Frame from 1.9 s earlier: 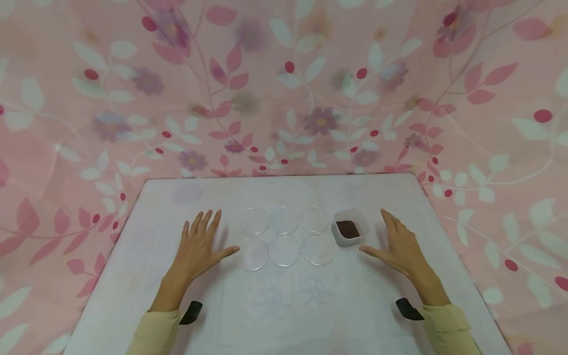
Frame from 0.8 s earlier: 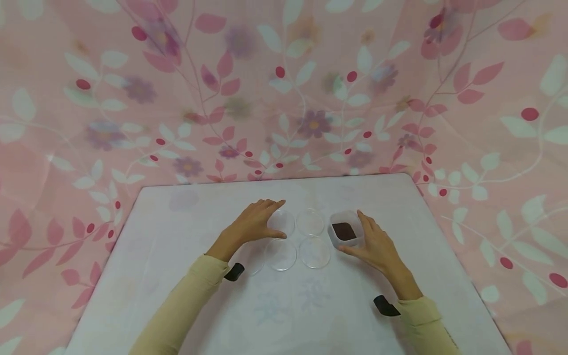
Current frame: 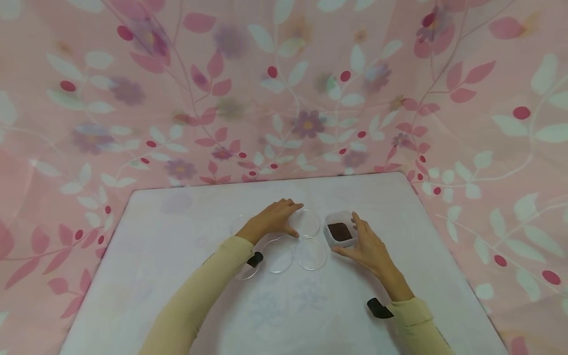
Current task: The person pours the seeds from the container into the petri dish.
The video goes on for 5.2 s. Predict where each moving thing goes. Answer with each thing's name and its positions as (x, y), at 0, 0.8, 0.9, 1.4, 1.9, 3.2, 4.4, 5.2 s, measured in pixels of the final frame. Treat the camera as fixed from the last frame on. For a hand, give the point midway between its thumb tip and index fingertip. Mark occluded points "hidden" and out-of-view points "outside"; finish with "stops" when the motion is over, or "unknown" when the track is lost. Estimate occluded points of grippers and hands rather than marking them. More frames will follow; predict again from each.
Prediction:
small translucent square seed container: (340, 230) (342, 229) (342, 229) (342, 228) (343, 226) (345, 204) (327, 206) (321, 210)
right hand: (343, 233) (342, 232) (342, 232) (342, 232) (344, 230) (345, 207) (330, 208) (324, 212)

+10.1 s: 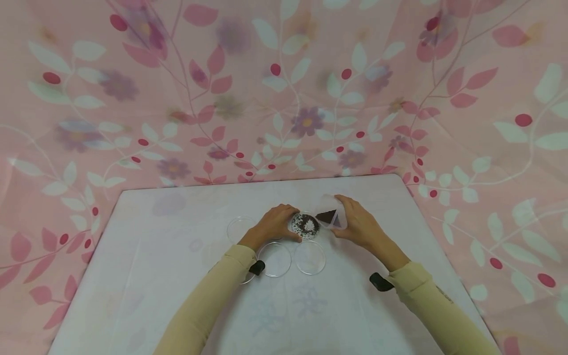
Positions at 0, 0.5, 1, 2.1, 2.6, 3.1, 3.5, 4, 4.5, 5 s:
small translucent square seed container: (330, 213) (339, 212) (348, 217) (359, 227) stops
right hand: (333, 214) (343, 214) (350, 219) (364, 231) (365, 233) (365, 232) (365, 230) (345, 229) (316, 247) (309, 260)

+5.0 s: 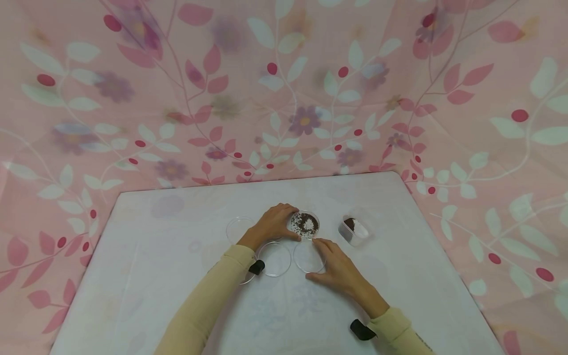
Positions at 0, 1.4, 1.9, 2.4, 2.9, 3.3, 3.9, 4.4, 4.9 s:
clear round petri dish lid: (309, 256) (326, 232) (330, 217) (331, 219) (327, 221) (321, 219) (309, 220) (303, 221) (304, 222)
right hand: (308, 259) (322, 231) (331, 217) (329, 219) (325, 219) (317, 217) (304, 219) (298, 222) (296, 222)

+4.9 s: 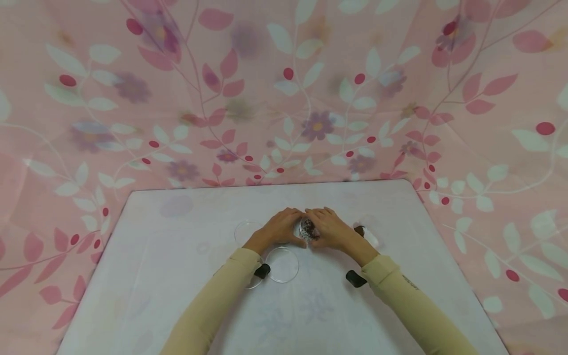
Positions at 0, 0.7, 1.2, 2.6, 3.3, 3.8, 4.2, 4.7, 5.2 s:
left hand: (305, 231) (293, 233) (291, 234) (272, 233) (280, 231) stops
right hand: (305, 228) (302, 232) (302, 234) (302, 234) (301, 234) (302, 234) (307, 226) (358, 216) (376, 235)

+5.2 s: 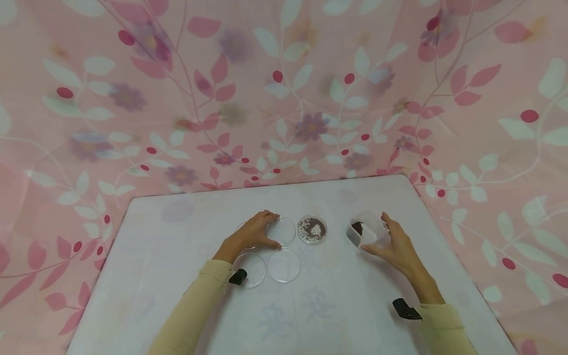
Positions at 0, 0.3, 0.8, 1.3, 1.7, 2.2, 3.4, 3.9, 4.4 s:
small translucent square seed container: (366, 231) (366, 231) (366, 230) (360, 224) (347, 217) (332, 210) (297, 209) (292, 212) (289, 217)
right hand: (372, 231) (373, 234) (370, 234) (364, 228) (350, 219) (334, 211) (300, 211) (295, 213) (293, 217)

